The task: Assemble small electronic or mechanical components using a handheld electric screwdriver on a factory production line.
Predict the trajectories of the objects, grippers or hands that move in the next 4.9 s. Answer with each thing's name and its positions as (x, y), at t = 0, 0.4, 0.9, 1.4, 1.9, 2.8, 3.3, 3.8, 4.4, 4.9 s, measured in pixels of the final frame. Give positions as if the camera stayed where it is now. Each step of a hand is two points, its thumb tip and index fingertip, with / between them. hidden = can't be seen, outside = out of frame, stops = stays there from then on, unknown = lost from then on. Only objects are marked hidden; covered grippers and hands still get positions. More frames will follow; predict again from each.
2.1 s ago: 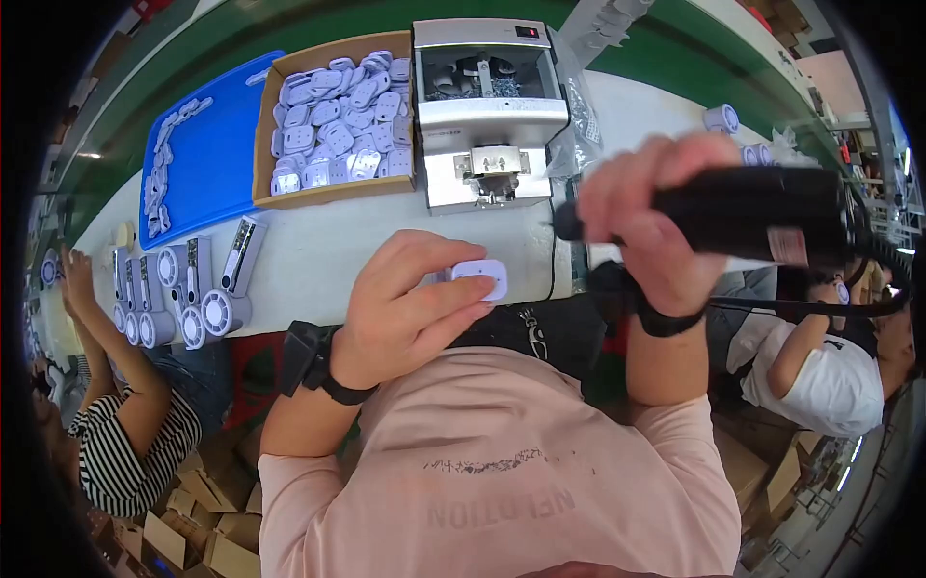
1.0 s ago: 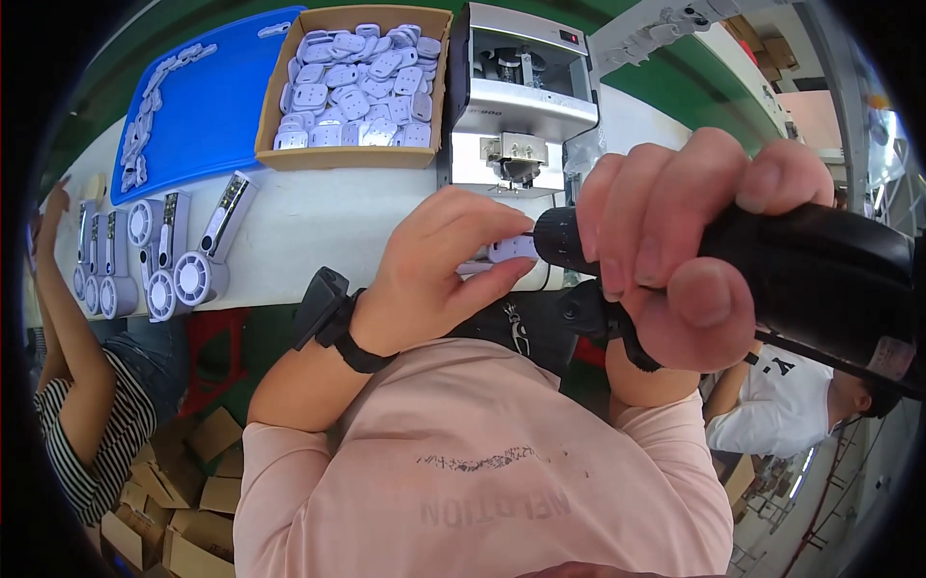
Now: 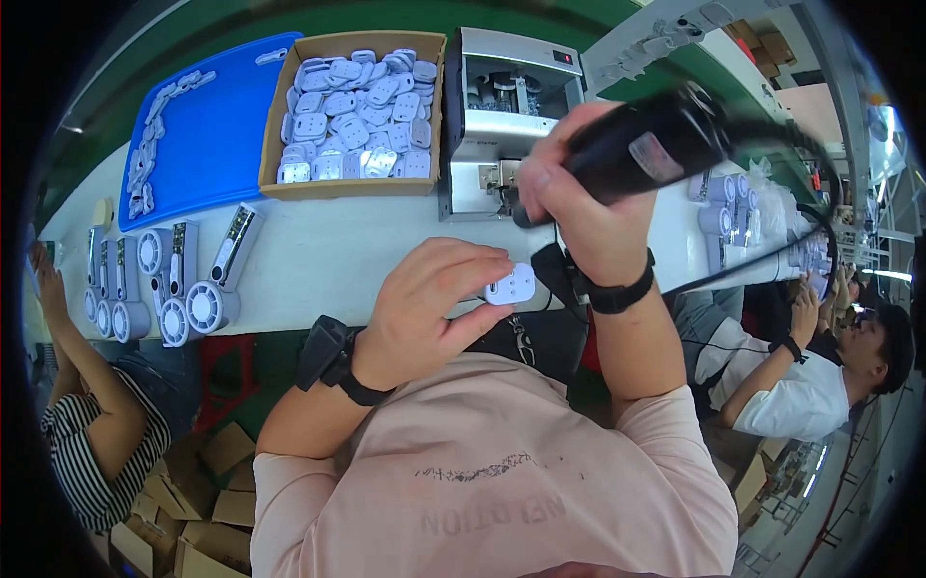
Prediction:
black electric screwdriver: (622, 156) (642, 120) (763, 314) (741, 293) (774, 295) (634, 228) stops
lavender handheld fan body: (499, 286) (505, 285) (508, 277) (496, 265) (531, 280) (449, 262) (449, 262) (439, 262) (449, 260) (449, 264)
lavender handle cover strip: (271, 56) (271, 56) (271, 56) (271, 56) (271, 56) (273, 44) (258, 54) (475, 269) (461, 263) (462, 270)
left hand: (506, 309)/(509, 267) (510, 308)/(516, 268) (514, 297)/(530, 264) (505, 293)/(524, 268) (531, 299)/(545, 243) (267, 54)/(275, 31) (251, 61)/(267, 27) (420, 290)/(424, 243) (439, 276)/(448, 257) (438, 282)/(447, 265)
right hand: (534, 171)/(559, 125) (545, 125)/(575, 80) (789, 397)/(850, 281) (682, 327)/(739, 203) (850, 339)/(848, 256) (658, 218)/(681, 202) (609, 228)/(622, 190) (494, 286)/(491, 264) (482, 275)/(489, 261) (476, 281)/(486, 259)

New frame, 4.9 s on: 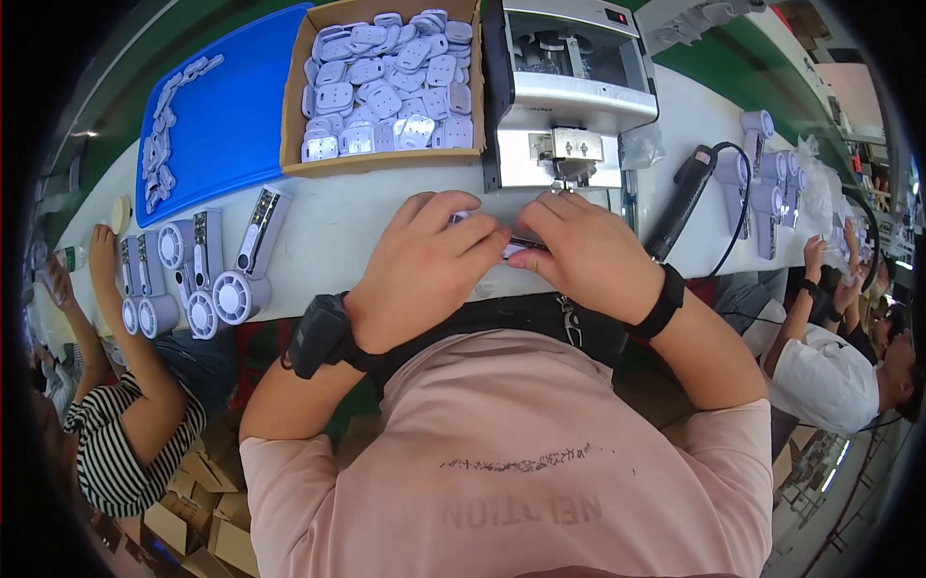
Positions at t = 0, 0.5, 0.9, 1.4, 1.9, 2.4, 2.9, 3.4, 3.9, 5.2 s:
black electric screwdriver: (679, 204) (679, 204) (679, 204) (679, 204) (679, 204) (679, 204) (679, 204) (679, 204) (679, 204) (680, 180)
lavender handheld fan body: (501, 243) (494, 277) (500, 280) (507, 287) (119, 295) hidden hidden hidden hidden hidden
lavender handle cover strip: (515, 250) (530, 281) (546, 279) (533, 334) (103, 285) hidden hidden hidden hidden hidden
lavender handheld fan body: (734, 185) (734, 185) (734, 185) (734, 185) (734, 185) (734, 185) (724, 147) (803, 237) (640, 233) (651, 258)
lavender plastic end cap: hidden hidden hidden hidden hidden hidden hidden hidden (612, 211) (670, 259)
left hand: (490, 263)/(500, 246) (495, 302)/(504, 253) (501, 299)/(509, 258) (481, 338)/(505, 284) (129, 336)/(112, 319) (199, 269)/(185, 259) (212, 244)/(182, 204) (369, 71)/(374, 55) (606, 220)/(617, 172) (648, 286)/(677, 257)
right hand: (529, 262)/(540, 238) (528, 296)/(524, 255) (538, 300)/(529, 258) (534, 325)/(519, 280) (586, 327)/(586, 266) (625, 270)/(633, 226) (733, 189)/(740, 170) (808, 265)/(829, 247) (644, 265)/(665, 205) (707, 188)/(709, 184)

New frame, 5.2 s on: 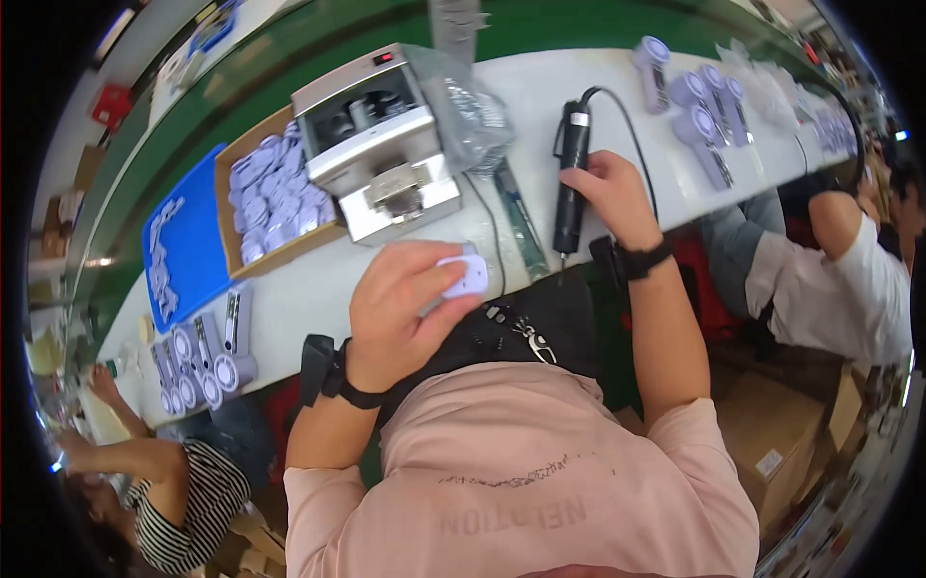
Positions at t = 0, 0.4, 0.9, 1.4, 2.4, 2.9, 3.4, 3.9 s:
black electric screwdriver: (572, 176) (602, 215) (484, 142) (609, 220) (546, 123) (603, 183) (578, 238) (621, 167)
lavender handheld fan body: (454, 280) (359, 320) (329, 337) (331, 336) (336, 339) (340, 332) (345, 330) (375, 288)
lavender plastic end cap: (463, 276) (387, 315) (371, 321) (376, 315) (373, 326) (376, 313) (377, 310) (389, 279)
left hand: (462, 306)/(450, 275) (406, 334)/(376, 312) (393, 335)/(365, 319) (391, 327)/(361, 296) (396, 346)/(362, 314) (389, 332)/(357, 304) (391, 327)/(362, 304) (412, 303)/(389, 257)
right hand: (567, 176)/(577, 169) (514, 235)/(535, 189) (331, 230)/(318, 183) (258, 360)/(157, 222) (292, 233)/(299, 151) (320, 275)/(292, 169) (256, 369)/(219, 263) (298, 289)/(269, 173)

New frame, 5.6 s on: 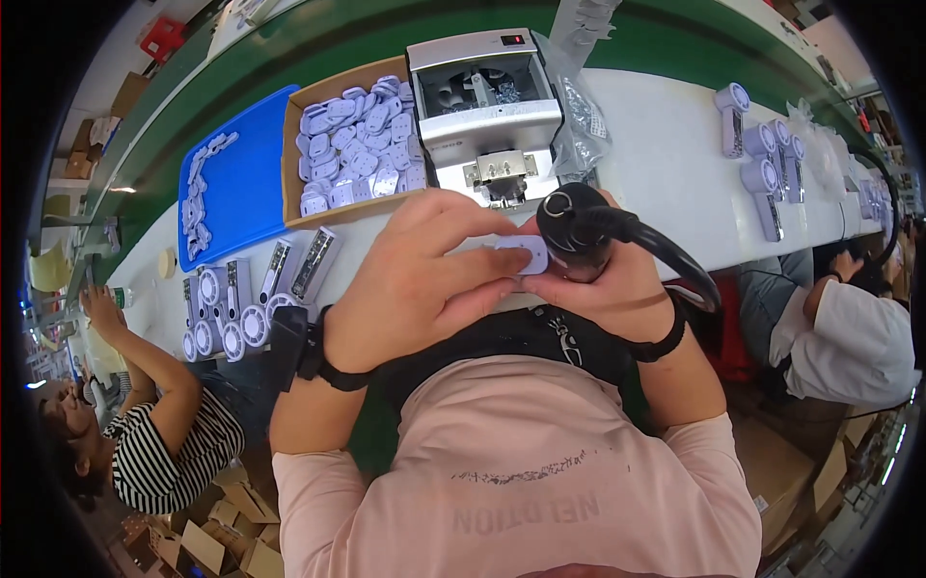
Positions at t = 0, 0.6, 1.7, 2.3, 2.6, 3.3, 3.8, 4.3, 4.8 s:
black electric screwdriver: (576, 228) (632, 155) (446, 265) (584, 160) (509, 135) (449, 344) (786, 151) (745, 129) (767, 191)
lavender handheld fan body: (509, 260) (480, 286) (476, 292) (478, 298) (482, 296) (480, 285) (502, 266) (343, 250) (330, 298)
lavender handheld fan body: (732, 117) (732, 117) (732, 117) (732, 117) (732, 117) (732, 117) (730, 113) (728, 111) (679, 197)
lavender plastic end cap: (522, 256) (480, 291) (471, 288) (480, 293) (478, 293) (475, 282) (517, 258) hidden hidden
left hand: (507, 289)/(521, 258) (481, 316)/(485, 288) (480, 303)/(473, 273) (489, 319)/(469, 277) (488, 320)/(467, 289) (484, 311)/(476, 286) (524, 279)/(523, 232) (377, 272)/(368, 232) (346, 160)/(326, 155)
right hand: (529, 285)/(544, 207) (506, 192)/(532, 116) (405, 305)/(431, 120) (491, 169)/(523, 87) (464, 177)/(476, 118) (412, 387)/(456, 219) (577, 213)/(622, 77) (727, 145)/(746, 146) (724, 187)/(742, 165)

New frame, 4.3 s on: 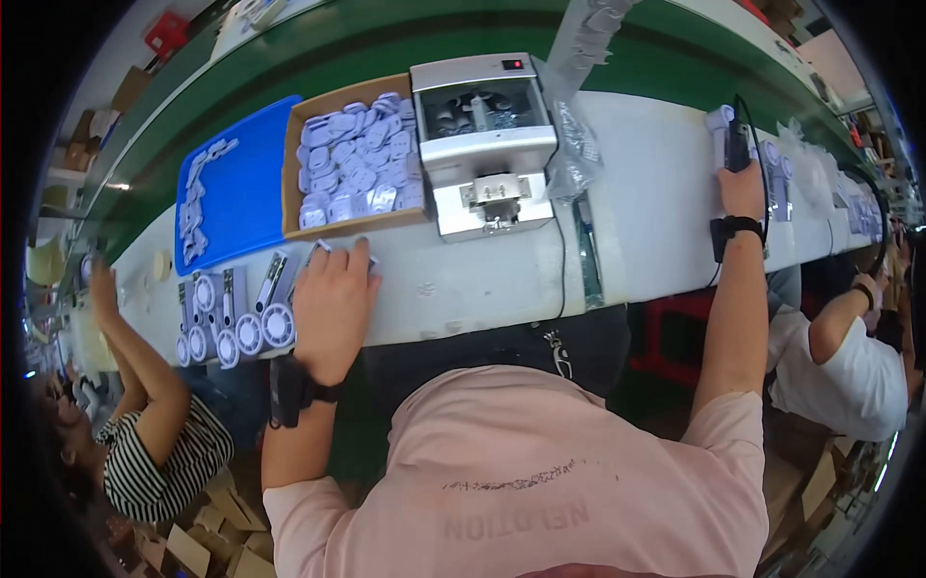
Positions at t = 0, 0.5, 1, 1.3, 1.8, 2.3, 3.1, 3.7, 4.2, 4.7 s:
black electric screwdriver: (738, 152) (756, 216) (559, 241) (564, 236) (691, 205) (544, 150) (518, 304) (574, 171) (612, 278) (544, 333)
lavender handheld fan body: (344, 260) (328, 310) stops
lavender handheld fan body: (722, 134) (679, 221) (497, 266) (499, 267) (498, 303) (462, 313) (466, 319) (464, 318) (462, 316) (471, 307)
lavender plastic end cap: hidden hidden (402, 149) (503, 263) (507, 304) (472, 307) (478, 312) (478, 312) (481, 306) (483, 299)
left hand: (378, 284)/(372, 245) (353, 174)/(334, 167) (393, 158)/(405, 131) (488, 285)/(500, 238) (499, 328)/(508, 289) (477, 326)/(469, 291) (491, 326)/(478, 294) (485, 337)/(467, 308) (486, 326)/(473, 297) (487, 322)/(480, 303)
right hand: (720, 167)/(739, 168) (714, 212)/(733, 190) (520, 291)/(529, 232) (511, 294)/(518, 229) (606, 241)/(621, 167) (461, 200)/(475, 144) (449, 335)/(469, 189) (482, 196)/(510, 133) (572, 267)/(590, 157) (460, 355)/(506, 226)

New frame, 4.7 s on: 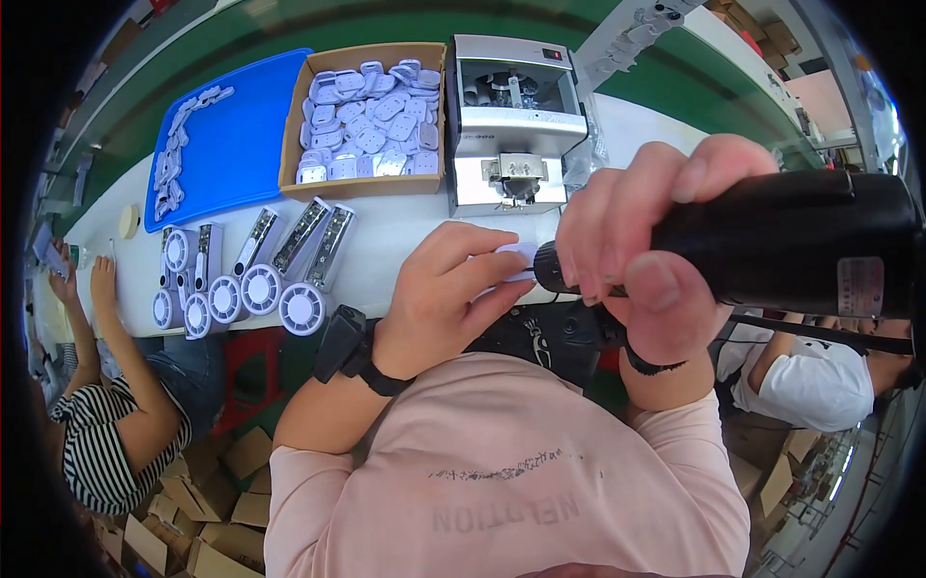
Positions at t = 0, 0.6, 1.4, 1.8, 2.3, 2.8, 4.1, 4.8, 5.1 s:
black electric screwdriver: (738, 246) (829, 232) (773, 268) (634, 229) (634, 229) (714, 233) (761, 235) (632, 135) (603, 158)
lavender handheld fan body: (509, 266) (516, 250) (388, 266) stops
lavender handheld fan body: hidden hidden (707, 244) (583, 252) (590, 250) (583, 266) (530, 279) (516, 288) (516, 288)
lavender plastic end cap: (519, 260) (551, 246) hidden hidden hidden hidden hidden hidden hidden
lavender plastic end cap: hidden hidden hidden (463, 116) (598, 243) (591, 278) (543, 273) (537, 283) (535, 282)
left hand: (517, 286)/(521, 262) (538, 268)/(566, 227) (421, 120)/(411, 102) (455, 132)/(465, 116) (590, 258)/(597, 223) (576, 304)/(600, 266) (543, 287)/(549, 249) (533, 305)/(532, 261) (535, 302)/(531, 253)
right hand: (640, 271)/(687, 154) (800, 230)/(801, 161) (733, 261)/(761, 246) (604, 268)/(625, 204) (597, 273)/(608, 211) (663, 270)/(675, 205) (686, 257)/(721, 143) (539, 145)/(570, 100) (525, 179)/(543, 133)

